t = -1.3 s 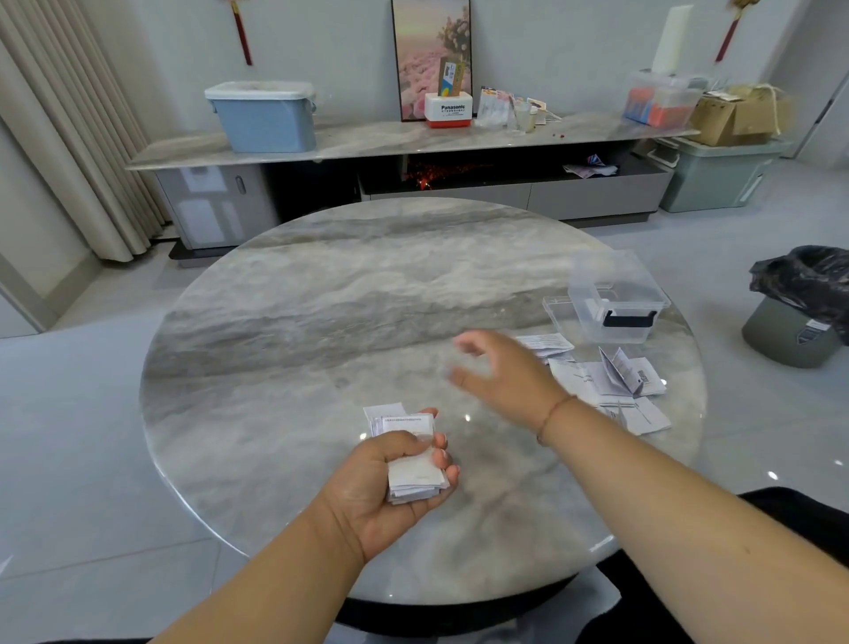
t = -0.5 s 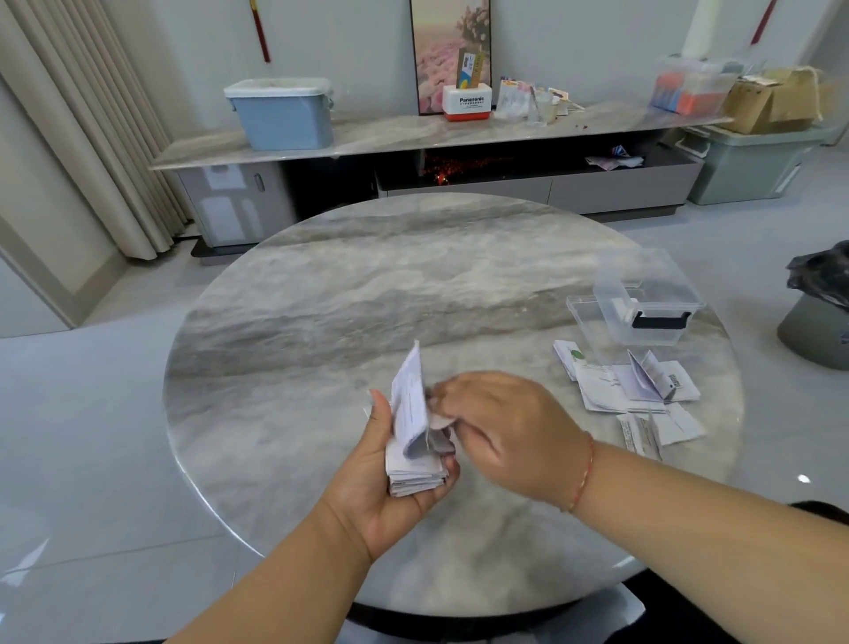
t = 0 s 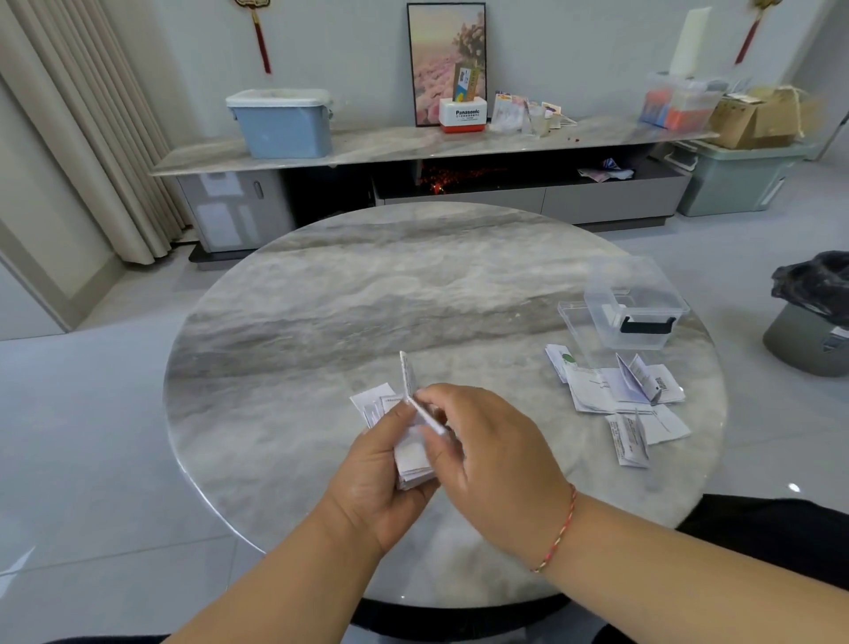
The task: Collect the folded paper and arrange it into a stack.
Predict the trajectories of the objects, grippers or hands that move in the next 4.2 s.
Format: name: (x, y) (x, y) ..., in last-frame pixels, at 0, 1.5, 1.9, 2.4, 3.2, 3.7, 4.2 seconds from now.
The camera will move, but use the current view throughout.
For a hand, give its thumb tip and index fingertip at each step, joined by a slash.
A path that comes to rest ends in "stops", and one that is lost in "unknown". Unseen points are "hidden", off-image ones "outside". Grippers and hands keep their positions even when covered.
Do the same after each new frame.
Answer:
stack of folded papers: (409, 451) (450, 455) (466, 451) (457, 428) (450, 456) (450, 465) (455, 450)
folded white paper: (622, 385) hidden (621, 369) (508, 381) hidden hidden hidden
left hand: (429, 399)/(446, 406) (477, 444)/(483, 406) (492, 434)/(491, 410) (474, 390)/(483, 386) (482, 460)/(489, 439) (485, 474)/(494, 457) (480, 449)/(489, 420)
right hand: (418, 425)/(418, 392) (574, 335)/(607, 320) (660, 360)/(655, 367) (519, 380)/(522, 391) (446, 514)/(419, 379) (441, 504)/(407, 400) (570, 391)/(596, 380)

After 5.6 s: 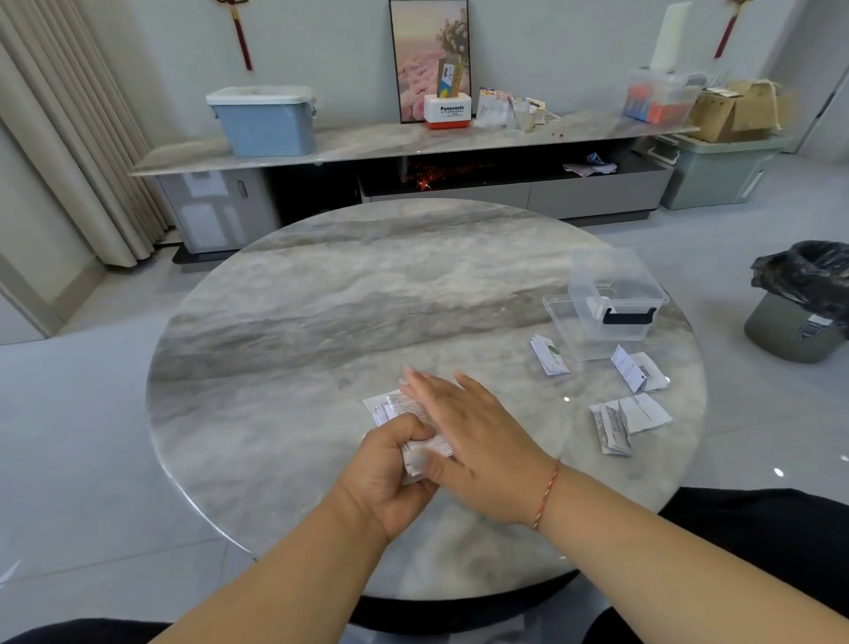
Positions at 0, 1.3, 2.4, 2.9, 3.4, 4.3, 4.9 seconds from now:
stack of folded papers: (411, 432) (406, 427) (453, 417) (497, 430) (496, 431) (492, 435) (477, 437)
narrow folded printed paper: (610, 428) (610, 428) (610, 428) (610, 428) (593, 410) hidden hidden
flat folded white paper: (645, 413) (645, 413) (645, 413) (645, 413) (645, 413) (645, 413) (596, 406)
left hand: (442, 432)/(459, 409) (428, 416)/(433, 398) (483, 386)/(494, 405) (522, 406)/(523, 407) (524, 412)/(519, 410) (529, 430)/(534, 414) (500, 437)/(513, 406)
right hand: (409, 450)/(405, 361) (551, 352)/(577, 362) (474, 439)/(465, 430) (633, 412)/(639, 429) (602, 406)/(601, 411) (478, 474)/(478, 396) (585, 407)/(609, 404)

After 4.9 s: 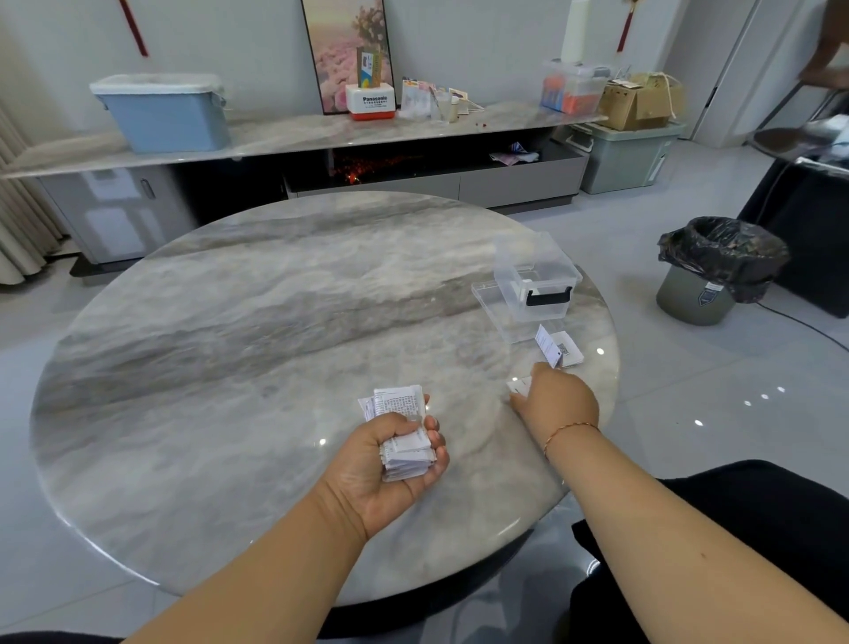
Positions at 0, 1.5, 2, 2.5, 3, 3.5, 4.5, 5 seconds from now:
stack of folded papers: (402, 433) (384, 436) (423, 446) (419, 435) (405, 440) (432, 453) (374, 431) (379, 432)
flat folded white paper: (520, 386) (468, 442) hidden hidden hidden hidden hidden hidden
half-open folded paper: (558, 348) (558, 348) (558, 348) (558, 348) (558, 348) (558, 348) (479, 346) (391, 410)
left hand: (424, 430)/(437, 396) (405, 444)/(404, 422) (435, 463)/(450, 431) (424, 449)/(426, 405) (419, 439)/(448, 415) (450, 445)/(463, 429) (387, 417)/(392, 402) (374, 399)/(398, 398)
right hand: (512, 389)/(535, 383) (459, 453)/(477, 453) (445, 416)/(415, 421) (418, 472)/(398, 415) (387, 468)/(400, 403) (445, 367)/(450, 362) (495, 345)/(489, 350) (402, 414)/(404, 420)

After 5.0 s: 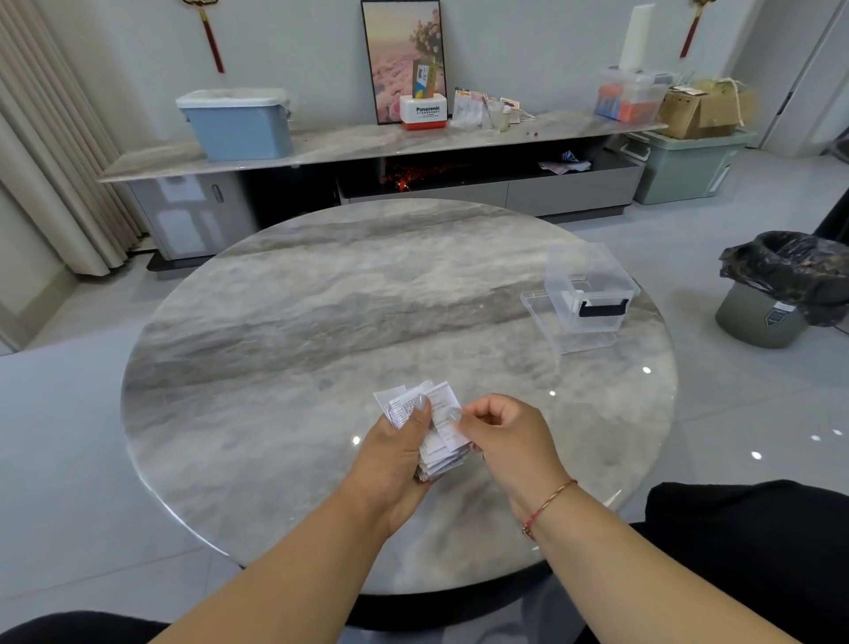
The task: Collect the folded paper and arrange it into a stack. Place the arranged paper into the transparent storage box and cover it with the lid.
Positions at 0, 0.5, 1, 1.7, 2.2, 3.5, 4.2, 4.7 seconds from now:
stack of folded papers: (432, 430) (425, 428) (444, 430) (449, 418) (604, 316) (425, 359) (416, 398) (428, 396)
transparent storage box: (590, 288) (590, 288) (590, 288) (590, 288) (594, 274) (423, 394) (426, 405) (435, 399)
left hand: (430, 397)/(451, 399) (439, 407)/(455, 410) (411, 377)/(425, 381) (435, 390)/(447, 382) (538, 286)/(567, 269) (361, 390)/(384, 328) (408, 427)/(386, 343) (410, 426)/(386, 342)
right hand: (454, 414)/(457, 421) (412, 439)/(408, 442) (439, 462)/(447, 404) (447, 428)/(446, 397) (602, 328)/(623, 318) (432, 370)/(429, 356) (423, 411)/(422, 392) (443, 356)/(422, 359)

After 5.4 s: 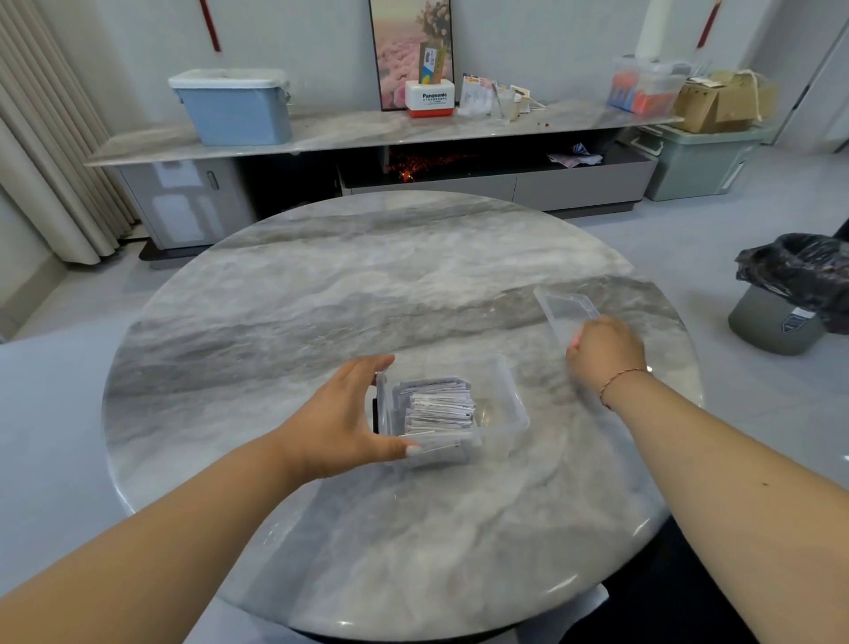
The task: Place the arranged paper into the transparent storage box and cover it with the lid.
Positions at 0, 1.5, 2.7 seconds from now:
stack of folded papers: (438, 410) (438, 410) (424, 398)
transparent storage box: (451, 413) (451, 413) (430, 403)
transparent box lid: (570, 316) (444, 399) (427, 369)
left hand: (424, 442)/(395, 349) (391, 361)/(363, 407) (365, 367)/(353, 388)
right hand: (584, 345)/(584, 351) (488, 355)/(503, 367) (476, 336)/(482, 353)

